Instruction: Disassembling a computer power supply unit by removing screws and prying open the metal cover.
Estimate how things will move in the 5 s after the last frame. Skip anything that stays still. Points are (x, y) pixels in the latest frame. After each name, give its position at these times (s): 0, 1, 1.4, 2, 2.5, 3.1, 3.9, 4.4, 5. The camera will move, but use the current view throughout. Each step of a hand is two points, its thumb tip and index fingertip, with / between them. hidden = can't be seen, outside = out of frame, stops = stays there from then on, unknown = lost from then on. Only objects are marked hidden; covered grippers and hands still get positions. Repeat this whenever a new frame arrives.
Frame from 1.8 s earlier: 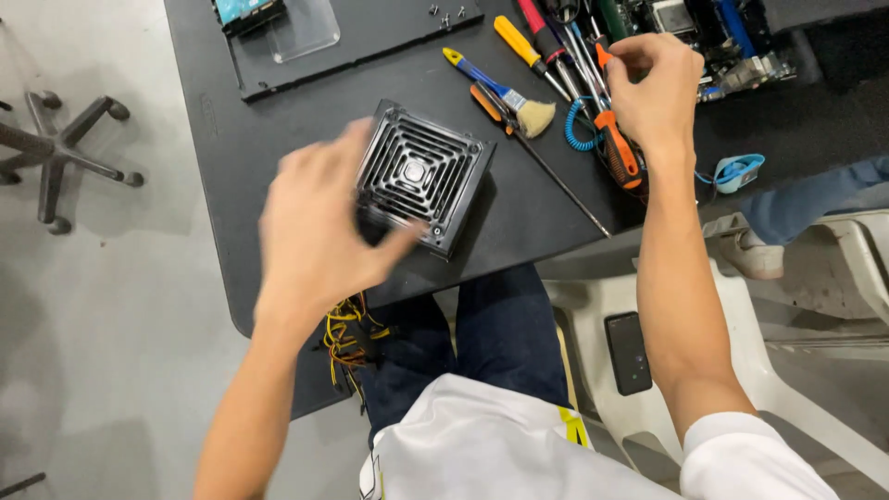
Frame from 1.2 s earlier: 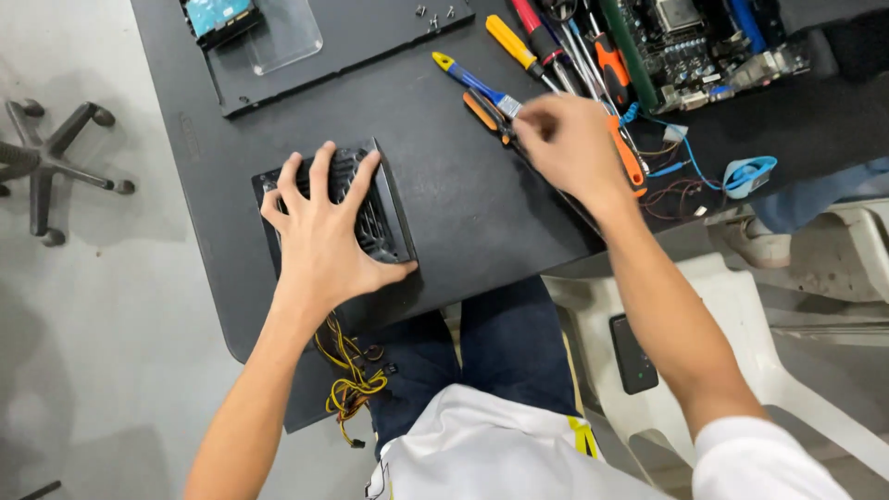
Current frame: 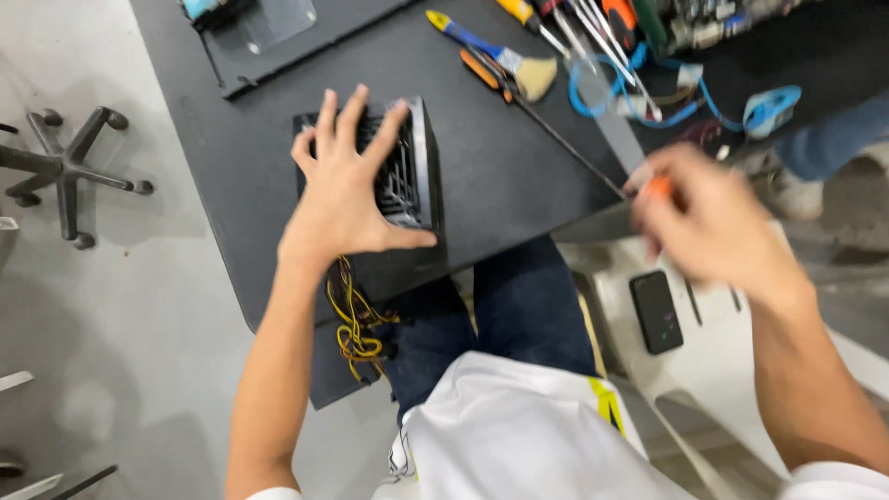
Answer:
black power supply unit with cables: (372, 169) (385, 181) (378, 181) (373, 182) (370, 182) (368, 182) (371, 182) (376, 184) (384, 188)
orange and black flathead screwdriver: (653, 183) (547, 201) (546, 187) (564, 207) (576, 222) (579, 237) (578, 247) (550, 317) (468, 378)
left hand: (434, 246)/(404, 108) (399, 231)/(348, 120) (408, 269)/(376, 145) (416, 262)/(374, 144) (423, 253)/(372, 143) (425, 252)/(370, 145) (426, 252)/(370, 146) (443, 259)/(377, 143) (443, 251)/(382, 144)
right hand: (657, 198)/(638, 190) (533, 218)/(522, 221) (532, 207)/(525, 217) (546, 220)/(530, 225) (554, 236)/(541, 229) (554, 249)/(542, 238) (553, 256)/(538, 247) (533, 322)/(528, 312) (464, 409)/(464, 341)

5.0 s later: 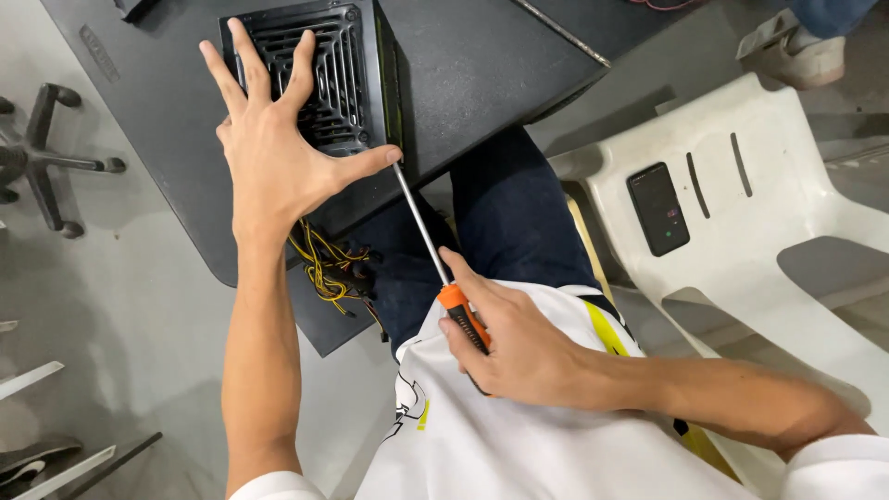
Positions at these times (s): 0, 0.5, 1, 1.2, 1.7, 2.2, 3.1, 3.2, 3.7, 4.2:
black power supply unit with cables: (317, 86) (321, 89) (335, 91) (341, 95) (348, 113) (340, 111) (346, 96) (348, 91) (354, 71) (356, 74)
orange and black flathead screwdriver: (450, 293) (486, 282) (549, 202) (567, 179) (543, 105) (469, 127) (598, 126) (592, 119) (581, 149) (591, 96)
left hand: (403, 156)/(306, 31) (400, 165)/(308, 31) (405, 173)/(322, 33) (403, 183)/(331, 34) (398, 202)/(334, 54) (404, 197)/(328, 59) (404, 160)/(339, 37) (404, 158)/(335, 34) (409, 134)/(329, 16) (437, 131)/(286, 38)
right hand: (446, 324)/(440, 253) (490, 304)/(471, 252) (543, 219)/(521, 192) (562, 197)/(544, 180) (563, 101)/(524, 118) (457, 157)/(442, 123) (516, 177)/(521, 181) (514, 164)/(513, 170) (556, 169)/(545, 157) (602, 122)/(558, 104)

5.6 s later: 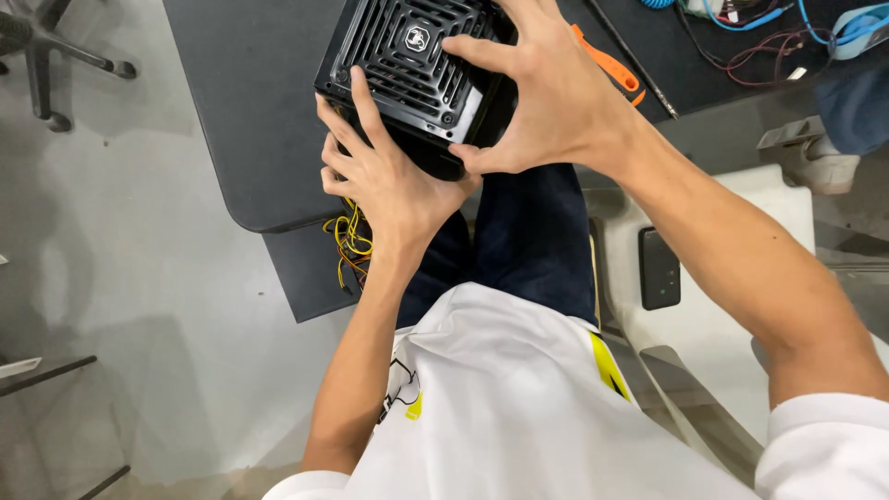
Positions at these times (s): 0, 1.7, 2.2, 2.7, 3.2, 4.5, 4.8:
black power supply unit with cables: (421, 58) (423, 46) (420, 53) (418, 58) (414, 65) (448, 77) (473, 113)
left hand: (471, 160)/(350, 78) (490, 156)/(355, 65) (475, 160)/(360, 58) (463, 157)/(370, 70) (423, 136)/(384, 95) (387, 181)/(313, 53) (403, 232)/(302, 73)
right hand: (458, 145)/(446, 44) (495, 112)/outside (478, 118)/outside (459, 170)/outside (456, 171)/outside (498, 150)/outside (565, 178)/(591, 9)

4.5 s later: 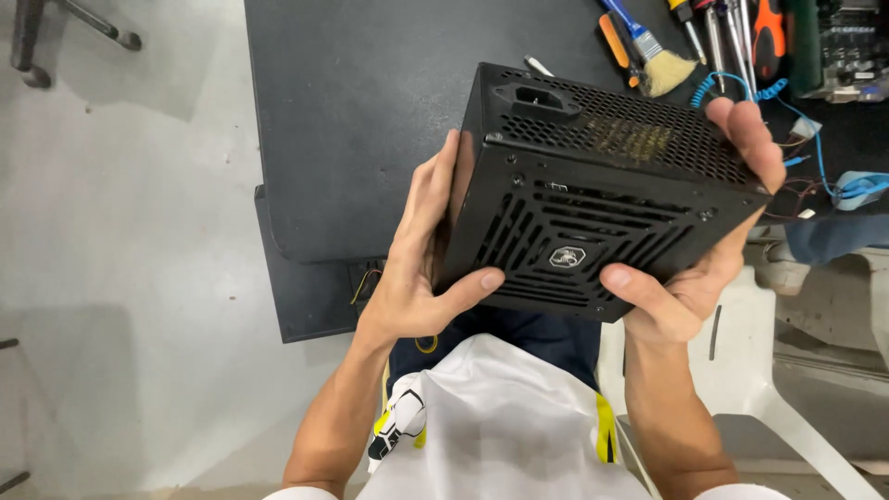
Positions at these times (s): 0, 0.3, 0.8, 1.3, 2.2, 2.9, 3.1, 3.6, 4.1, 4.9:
black power supply unit with cables: (590, 201) (588, 225) (558, 231) (508, 225) (502, 219) (498, 189) (496, 187) (483, 173) (480, 163) (479, 163)
left hand: (501, 272)/(453, 143) (512, 324)/(452, 166) (518, 325)/(472, 186) (508, 278)/(451, 173) (506, 198)/(485, 144) (435, 196)/(408, 132) (427, 164)/(416, 121) (382, 203)/(366, 183) (458, 238)/(407, 190) (450, 239)/(467, 210)
right hand: (615, 268)/(757, 137) (650, 292)/(688, 151) (606, 291)/(620, 239) (512, 326)/(546, 159) (529, 158)/(528, 80) (533, 114)/(521, 73) (540, 117)/(530, 78) (575, 170)/(564, 101) (511, 231)/(555, 146) (510, 234)/(558, 164)

